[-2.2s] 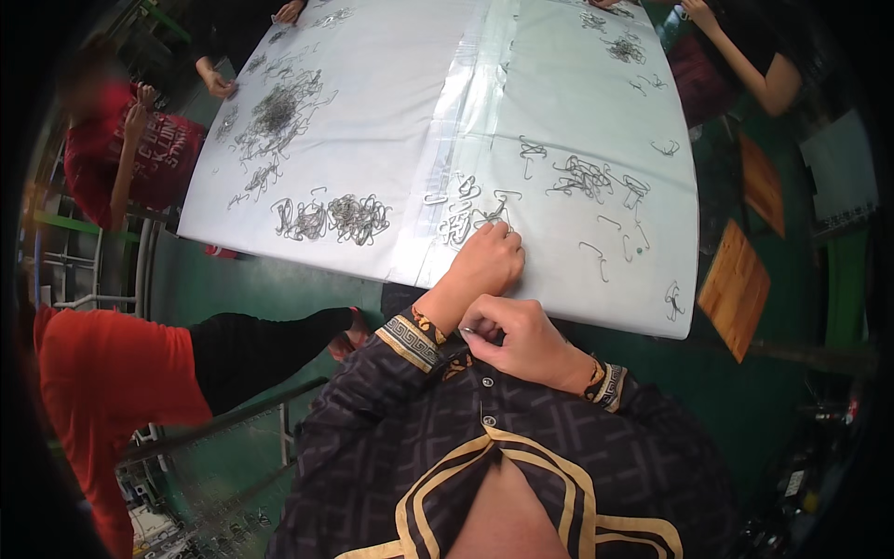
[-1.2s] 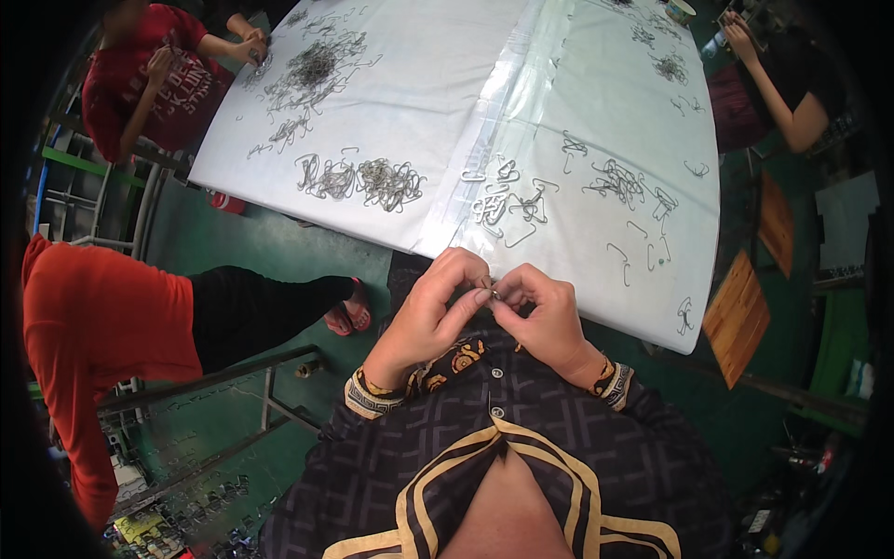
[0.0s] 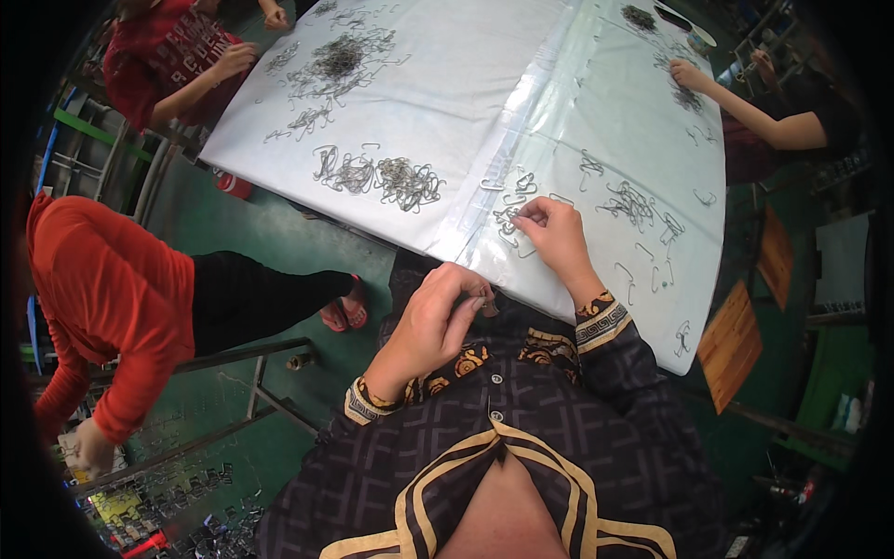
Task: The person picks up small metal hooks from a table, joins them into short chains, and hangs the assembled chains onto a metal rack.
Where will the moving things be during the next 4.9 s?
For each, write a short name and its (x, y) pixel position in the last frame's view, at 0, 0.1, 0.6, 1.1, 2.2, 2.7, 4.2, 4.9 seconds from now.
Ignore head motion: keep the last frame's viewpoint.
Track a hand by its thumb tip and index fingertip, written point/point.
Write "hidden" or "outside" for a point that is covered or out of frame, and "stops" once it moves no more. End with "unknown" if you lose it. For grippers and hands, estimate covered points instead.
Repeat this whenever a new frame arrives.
long chain of metal hooks: (489, 305) (491, 306) (492, 306) (499, 301) (497, 302) (506, 299) (519, 316) (509, 318)
silver C-shaped metal hook: (513, 219) (519, 218) (527, 223) (519, 255) (516, 253) (508, 295) hidden hidden
left hand: (472, 300)/(475, 296) (475, 299)/(478, 296) (479, 300)/(484, 295) (493, 291)/(495, 286) (485, 296)/(487, 289) (497, 316)/(496, 307) (462, 207)/(456, 204) (444, 193)/(447, 188)
right hand: (515, 220)/(524, 218) (519, 219)/(528, 218) (530, 219)/(532, 217) (523, 254)/(526, 253) (523, 263)/(522, 255) (522, 309)/(522, 301) (533, 325)/(536, 320) (522, 329)/(522, 324)

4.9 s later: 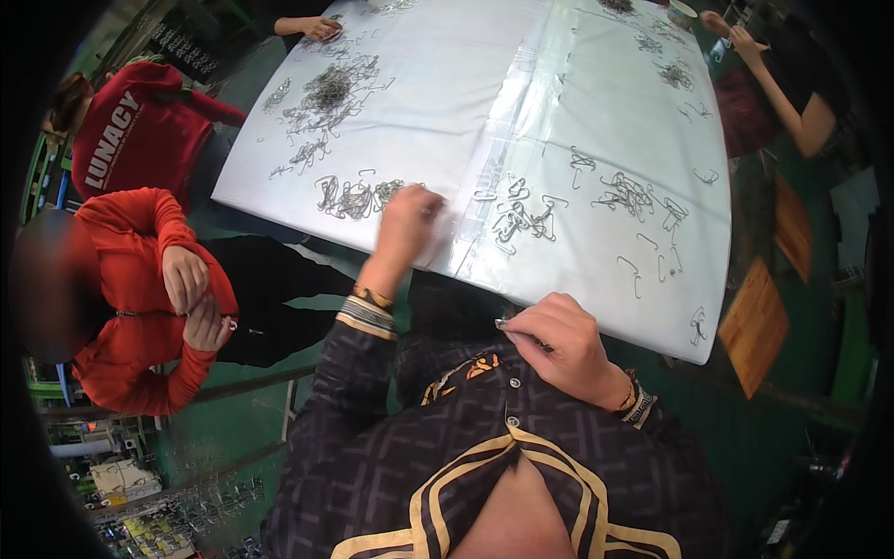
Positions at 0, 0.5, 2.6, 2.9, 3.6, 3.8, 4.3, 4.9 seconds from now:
long chain of metal hooks: (501, 324) (503, 325) (262, 324) (210, 351) outside outside outside outside
left hand: (437, 209)/(438, 203) (535, 241)/(536, 238) (44, 302)/(43, 259) unknown
right hand: (516, 334)/(513, 328) (518, 337)/(514, 330) (488, 290)/(473, 234) (501, 280)/(471, 228) (513, 255)/(472, 212) (513, 251)/(473, 211) (510, 247)/(477, 204) (513, 240)/(481, 198)

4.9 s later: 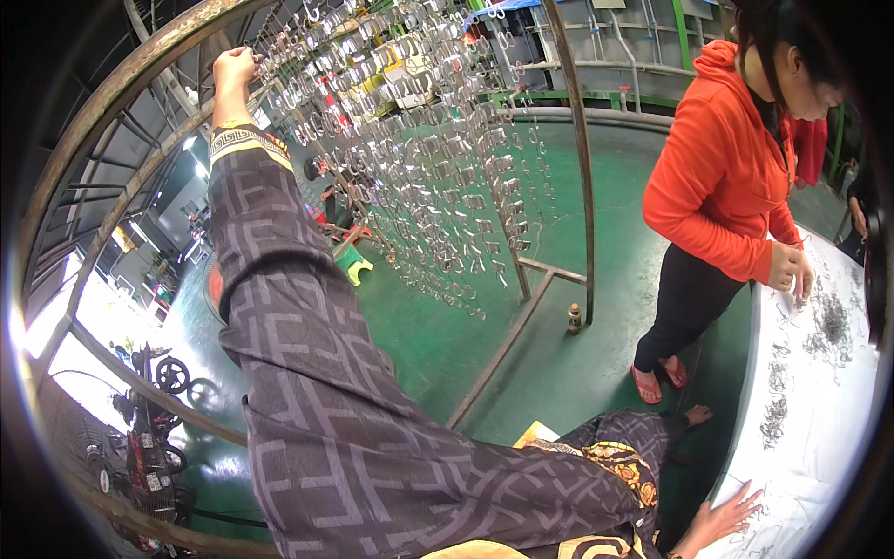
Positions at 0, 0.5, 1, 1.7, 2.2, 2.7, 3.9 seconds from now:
left hand: (249, 47)/(248, 49) (250, 53)/(248, 52) (245, 108)/(230, 115) (360, 304)/(356, 306) (431, 321)/(421, 308) (426, 309)/(422, 305) (596, 371)/(602, 367)

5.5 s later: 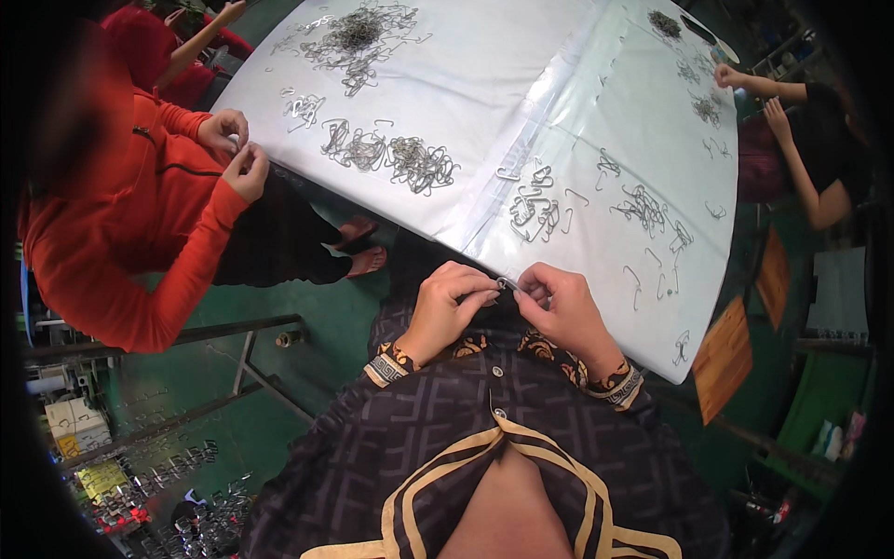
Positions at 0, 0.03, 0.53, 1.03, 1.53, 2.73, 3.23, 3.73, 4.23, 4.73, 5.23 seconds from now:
short chain of metal hooks: (504, 285) (505, 285) (495, 299) (497, 295) (502, 304) (503, 292) (502, 292) (503, 297) (497, 296) (507, 287) (509, 293)
small metal hook: hidden hidden hidden hidden (528, 215) (496, 285) (500, 287) hidden hidden hidden hidden
silver C-shaped metal hook: hidden hidden hidden hidden hidden hidden hidden (540, 233) (536, 213) (517, 279) hidden
left hand: (490, 295)/(492, 285) (489, 296)/(492, 286) (487, 309)/(488, 303) (484, 308)/(491, 296) (526, 240)/(525, 236) (491, 296)/(487, 291) (495, 295)/(489, 288) (485, 296)/(485, 290) (484, 299)/(482, 294) (500, 298)/(498, 292) (496, 267)/(497, 259)
right hand: (518, 295)/(524, 292) (518, 295)/(524, 291) (497, 299)/(499, 290) (501, 294)/(503, 286) (501, 307)/(506, 296) (503, 300)/(504, 287) (500, 303)/(501, 289) (532, 242)/(542, 234) (534, 221)/(540, 216) (521, 279)/(522, 271) (512, 297)/(513, 290)

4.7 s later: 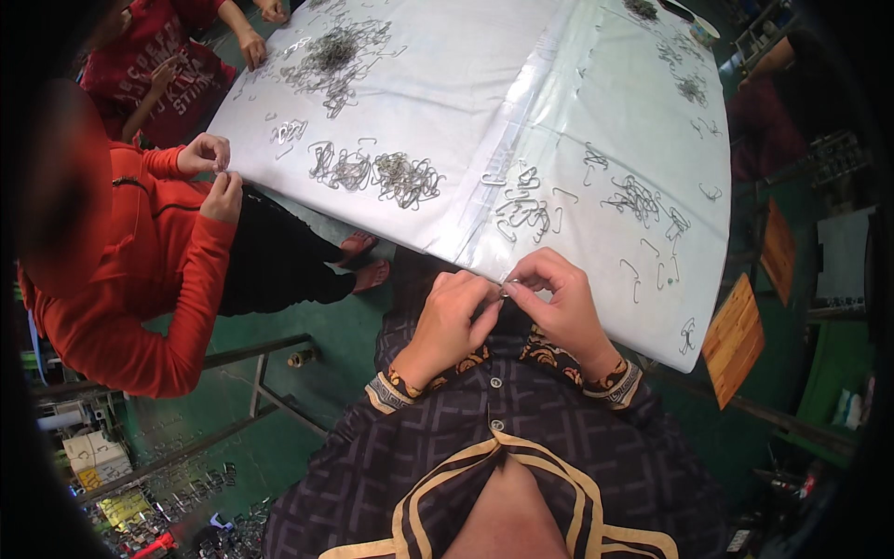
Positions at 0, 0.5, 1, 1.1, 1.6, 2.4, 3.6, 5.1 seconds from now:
small metal hook: hidden hidden (526, 200) (524, 201) (498, 274) (497, 292) hidden hidden
left hand: (495, 305)/(492, 299) (488, 273)/(489, 266) (524, 226)/(522, 227) (520, 226)/(518, 226) (492, 271)/(489, 270) (485, 295)/(485, 289) (488, 298)/(487, 290) (522, 247)/(521, 244)
right hand: (512, 284)/(513, 276) (507, 303)/(507, 295) (501, 315)/(509, 308) (500, 314)/(508, 307) (503, 303)/(507, 297) (497, 305)/(499, 295) (530, 226)/(527, 220) (514, 302)/(520, 298)

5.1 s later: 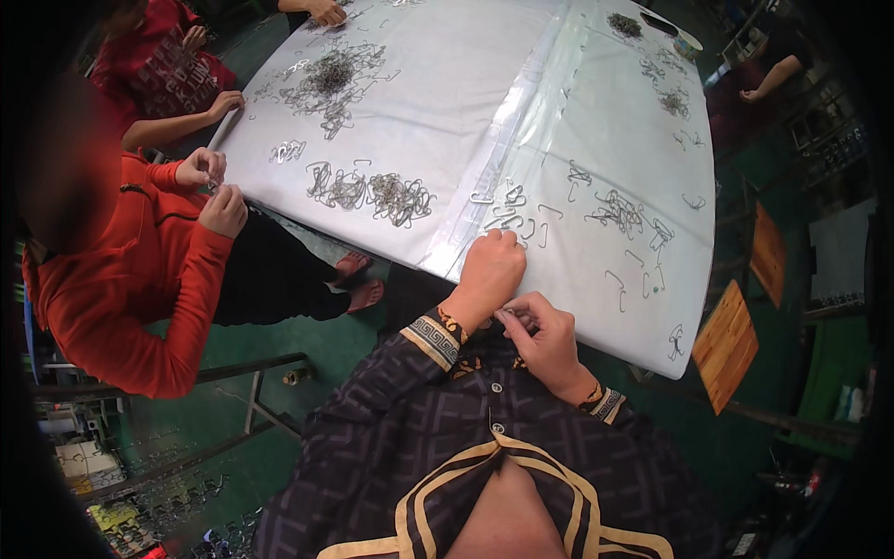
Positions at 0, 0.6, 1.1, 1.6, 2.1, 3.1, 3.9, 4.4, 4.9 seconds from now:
short chain of metal hooks: (504, 312) (501, 302) (500, 305) (497, 307) (481, 300) (491, 300) (489, 310) (492, 325) (498, 325)
small metal hook: (508, 232) (498, 288) (497, 292) (496, 302) hidden hidden hidden hidden hidden
left hand: (511, 262)/(509, 259) (492, 301)/(490, 294) (486, 304)/(484, 300) (484, 302)/(487, 294) (467, 301)/(472, 297) (483, 310)/(485, 301) (475, 324)/(481, 311) (497, 268)/(503, 253) (499, 264)/(510, 252)
right hand: (502, 313)/(508, 309) (499, 305)/(502, 299) (497, 310)/(500, 301) (493, 314)/(496, 302) (500, 253)/(501, 245) (498, 297)/(516, 295) (484, 313)/(490, 305) (487, 328)/(492, 320) (489, 327)/(494, 320)

